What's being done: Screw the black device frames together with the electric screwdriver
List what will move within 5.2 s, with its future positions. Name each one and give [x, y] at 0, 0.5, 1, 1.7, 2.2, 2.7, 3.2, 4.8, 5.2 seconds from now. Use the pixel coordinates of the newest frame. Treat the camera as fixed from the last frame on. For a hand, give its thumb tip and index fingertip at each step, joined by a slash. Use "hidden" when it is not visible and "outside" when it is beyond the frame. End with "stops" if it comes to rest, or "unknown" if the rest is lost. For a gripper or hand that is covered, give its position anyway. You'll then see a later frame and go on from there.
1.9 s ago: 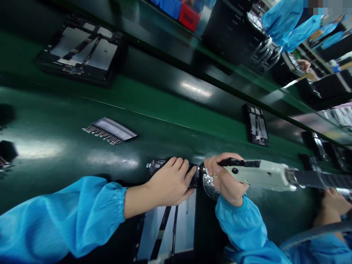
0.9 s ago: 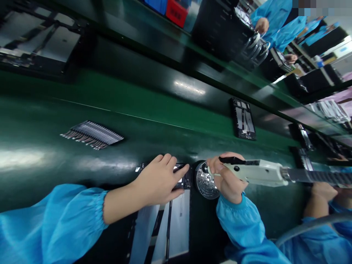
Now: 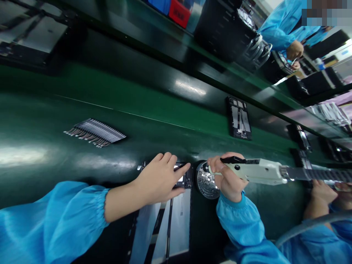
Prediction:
white electric screwdriver: [256, 171] [288, 206] [250, 195] [245, 193] [246, 194] [309, 194] [298, 162] hidden [276, 151]
black device frame with silver panels: [163, 219] [163, 219] [163, 219] [163, 219] [163, 219] [163, 219] [168, 160] [166, 75] [166, 75]
black device frame with silver panels: [239, 118] [239, 118] [239, 118] [239, 118] [239, 118] [239, 118] [239, 118] [180, 213] [169, 216]
left hand: [183, 188]/[188, 164] [184, 188]/[189, 164] [186, 189]/[189, 164] [187, 190]/[183, 170] [185, 189]/[181, 173] [183, 184]/[187, 174] [168, 191]/[177, 174] [149, 196]/[144, 185] [110, 140]/[107, 140]
right hand: [219, 163]/[225, 158] [233, 185]/[239, 176] [206, 181]/[209, 172] [201, 180]/[203, 175] [200, 181]/[202, 175] [258, 175]/[271, 165] [272, 154]/[282, 142] unknown

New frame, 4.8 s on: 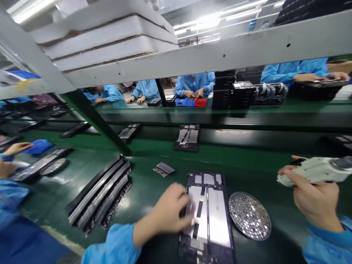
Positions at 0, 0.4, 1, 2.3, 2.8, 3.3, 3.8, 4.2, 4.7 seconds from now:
white electric screwdriver: hidden [312, 168] [314, 169] [318, 173] [265, 183] [259, 182] stops
black device frame with silver panels: [206, 216] [199, 219] stops
left hand: [190, 213]/[187, 202] [170, 174]/[169, 173] [194, 168]/[193, 169] [216, 199]/[219, 188] [218, 215]/[221, 200] [222, 216]/[221, 199] stops

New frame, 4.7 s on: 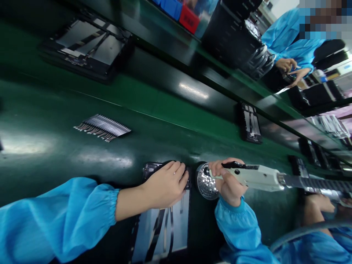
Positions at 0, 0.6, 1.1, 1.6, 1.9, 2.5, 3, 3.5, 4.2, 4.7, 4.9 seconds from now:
white electric screwdriver: [254, 177] [250, 183] [244, 179] [243, 178] [264, 184] [258, 182] [254, 181] [256, 204] [242, 199] [241, 200] [267, 194]
right hand: [220, 169]/[226, 163] [210, 171]/[216, 164] [207, 170]/[211, 161] [205, 167]/[209, 165] [223, 172]/[228, 163] [223, 173]/[229, 165] [221, 171]/[227, 165] [212, 186]/[217, 177] [201, 185]/[204, 179] [198, 184]/[202, 179] [224, 181]/[230, 169]

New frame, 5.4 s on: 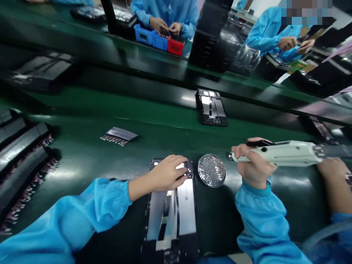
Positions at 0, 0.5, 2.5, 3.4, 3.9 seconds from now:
white electric screwdriver: [281, 153] [287, 155] [288, 139] [231, 148] [230, 151]
black device frame with silver panels: [171, 209] [171, 178] [151, 97] stops
black device frame with silver panels: [212, 107] [212, 107] [176, 185] [167, 192] [167, 192]
left hand: [186, 177]/[187, 172] [175, 214]/[181, 203] [161, 208]/[172, 202] [135, 139]/[129, 141] [134, 141]/[132, 143]
right hand: [245, 150]/[252, 143] [253, 147]/[262, 143] [267, 141]/[270, 135] [209, 149]/[213, 145] [207, 152]/[210, 143]

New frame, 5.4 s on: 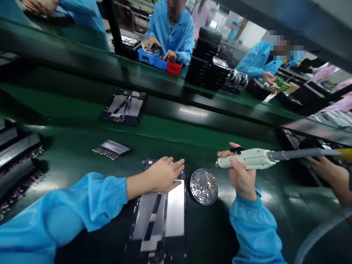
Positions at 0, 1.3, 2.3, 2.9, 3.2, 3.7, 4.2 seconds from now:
white electric screwdriver: [247, 159] [216, 171] [214, 169] [216, 171] [217, 171] [234, 167] [229, 165]
left hand: [179, 183]/[183, 168] [185, 199]/[186, 182] stops
right hand: [230, 157]/[232, 147] [195, 169]/[193, 162] [193, 168]/[192, 162] [192, 170]/[191, 165] [191, 170]/[191, 166] [212, 165]/[214, 158] [208, 164]/[210, 158]

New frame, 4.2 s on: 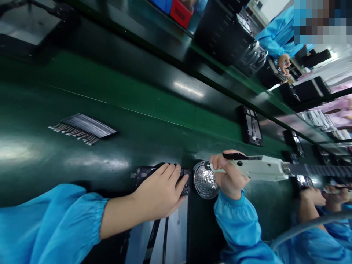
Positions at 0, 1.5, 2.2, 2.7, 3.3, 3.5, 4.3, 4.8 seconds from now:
white electric screwdriver: [254, 168] [251, 215] [250, 214] [305, 211] [325, 191] [324, 191] [284, 157] [290, 158]
black device frame with silver panels: [159, 222] [159, 222] [159, 222] [159, 222] [153, 214] [159, 154] [147, 75] [147, 75]
black device frame with silver panels: [252, 126] [252, 126] [252, 126] [252, 126] [252, 126] [252, 126] [239, 119] [212, 117]
left hand: [186, 195]/[187, 175] [187, 195]/[185, 176] [188, 196]/[186, 175] [183, 195]/[186, 179] outside [160, 194]/[173, 181] [220, 130]/[221, 124] [177, 132]/[193, 120]
right hand: [222, 160]/[227, 155] [201, 190]/[204, 186] [200, 191]/[204, 185] [244, 186]/[255, 174] [281, 167]/[291, 165] [286, 167]/[299, 167] [272, 151]/[271, 148] [276, 152]/[274, 150]

